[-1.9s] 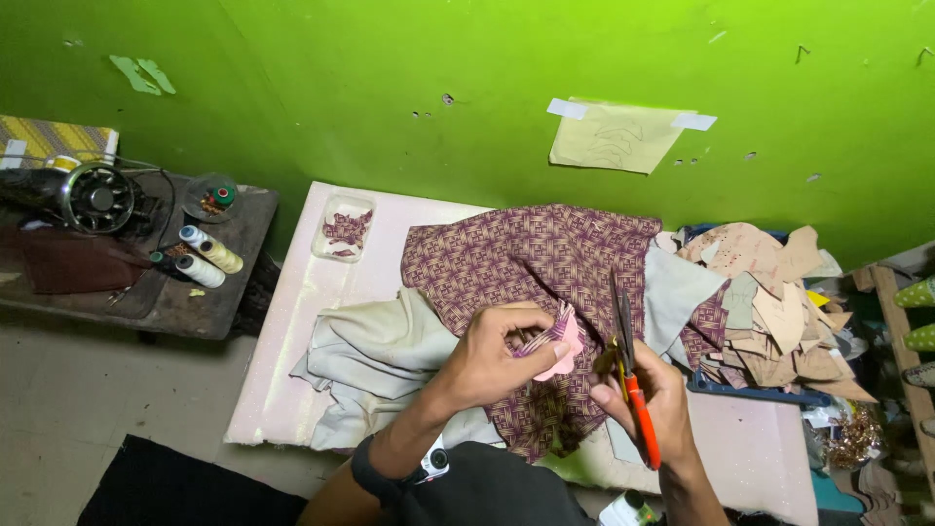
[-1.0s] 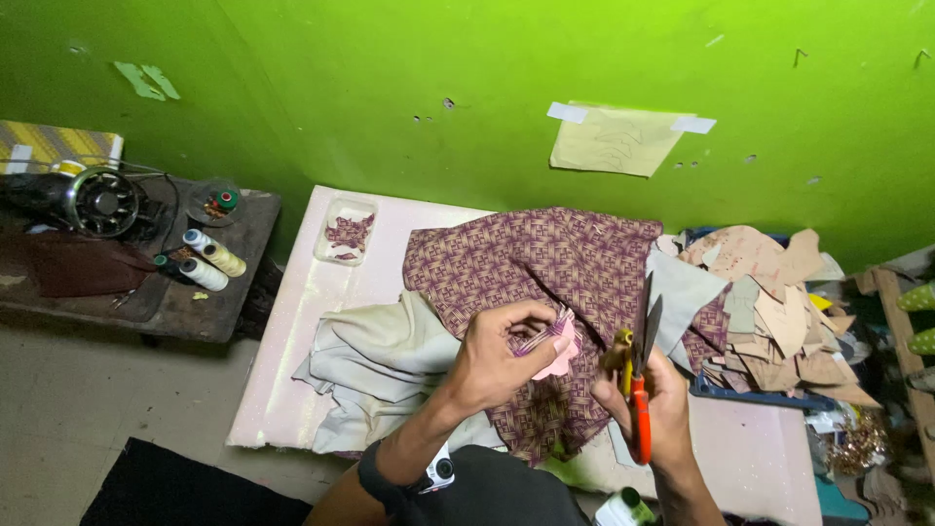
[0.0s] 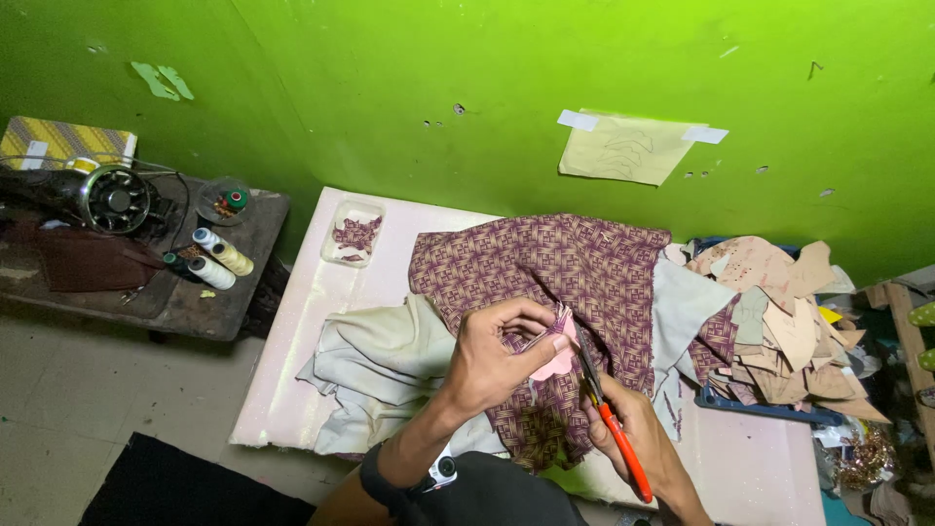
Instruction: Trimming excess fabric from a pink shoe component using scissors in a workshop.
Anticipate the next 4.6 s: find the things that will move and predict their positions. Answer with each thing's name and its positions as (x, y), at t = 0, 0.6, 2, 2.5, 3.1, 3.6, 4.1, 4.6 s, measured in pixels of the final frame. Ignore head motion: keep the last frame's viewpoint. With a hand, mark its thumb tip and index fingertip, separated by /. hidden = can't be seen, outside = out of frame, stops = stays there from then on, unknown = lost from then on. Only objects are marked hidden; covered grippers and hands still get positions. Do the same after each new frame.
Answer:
scissors with orange and yellow handles: (595, 387) (597, 389) (608, 391) (644, 370) (655, 348) (705, 346) (683, 351) (605, 390)
pink shoe component with purple patterned fabric: (552, 345) (551, 348) (570, 366) (571, 371) (562, 355) (594, 315) (585, 308) (549, 272)
left hand: (560, 340)/(555, 321) (560, 343)/(551, 333) (579, 360)/(571, 352) (578, 368)/(574, 351) (576, 376)/(586, 338) (595, 347)/(596, 329) (583, 336)/(579, 318) (551, 304)/(542, 288)
right hand: (582, 410)/(593, 408) (583, 423)/(600, 417) (593, 424)/(610, 420) (610, 396)/(622, 391) (597, 375)/(614, 364) (626, 356)/(651, 355) (614, 364)/(637, 361) (611, 428)/(589, 418)

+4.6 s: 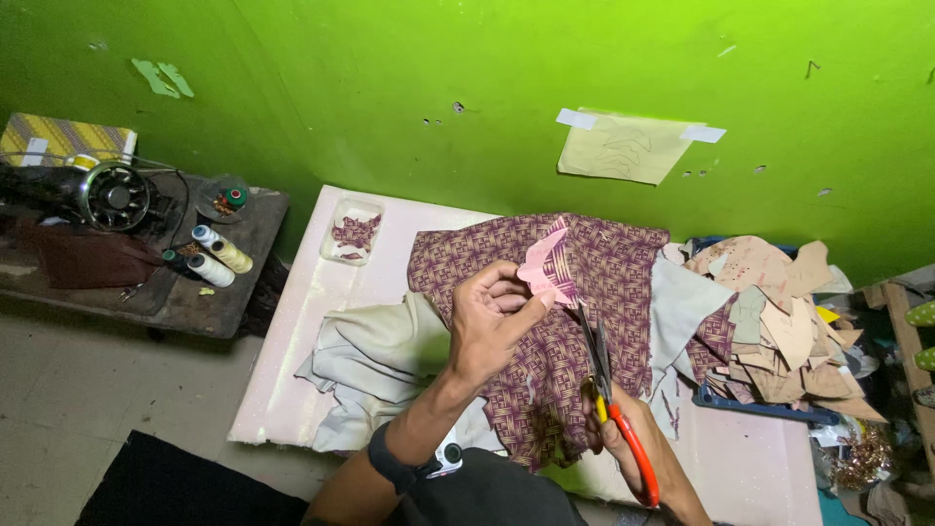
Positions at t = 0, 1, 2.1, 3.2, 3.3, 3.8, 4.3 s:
scissors with orange and yellow handles: (603, 384) (592, 328) (589, 330) (680, 343) (690, 338) (656, 353) (630, 364)
pink shoe component with purple patterned fabric: (548, 267) (562, 276) (563, 277) (550, 301) (558, 314) (574, 327) (551, 267)
left hand: (549, 299)/(540, 283) (584, 291)/(581, 287) (588, 295)/(591, 277) (557, 328)/(562, 309) (558, 339)/(564, 320) (573, 359)/(567, 340) (559, 307)/(554, 286)
right hand: (609, 420)/(588, 413) (587, 363)/(555, 348) (584, 370)/(555, 357) (607, 364)/(628, 356) (609, 362)/(631, 349) (591, 369)/(615, 361) (590, 384)/(599, 372)

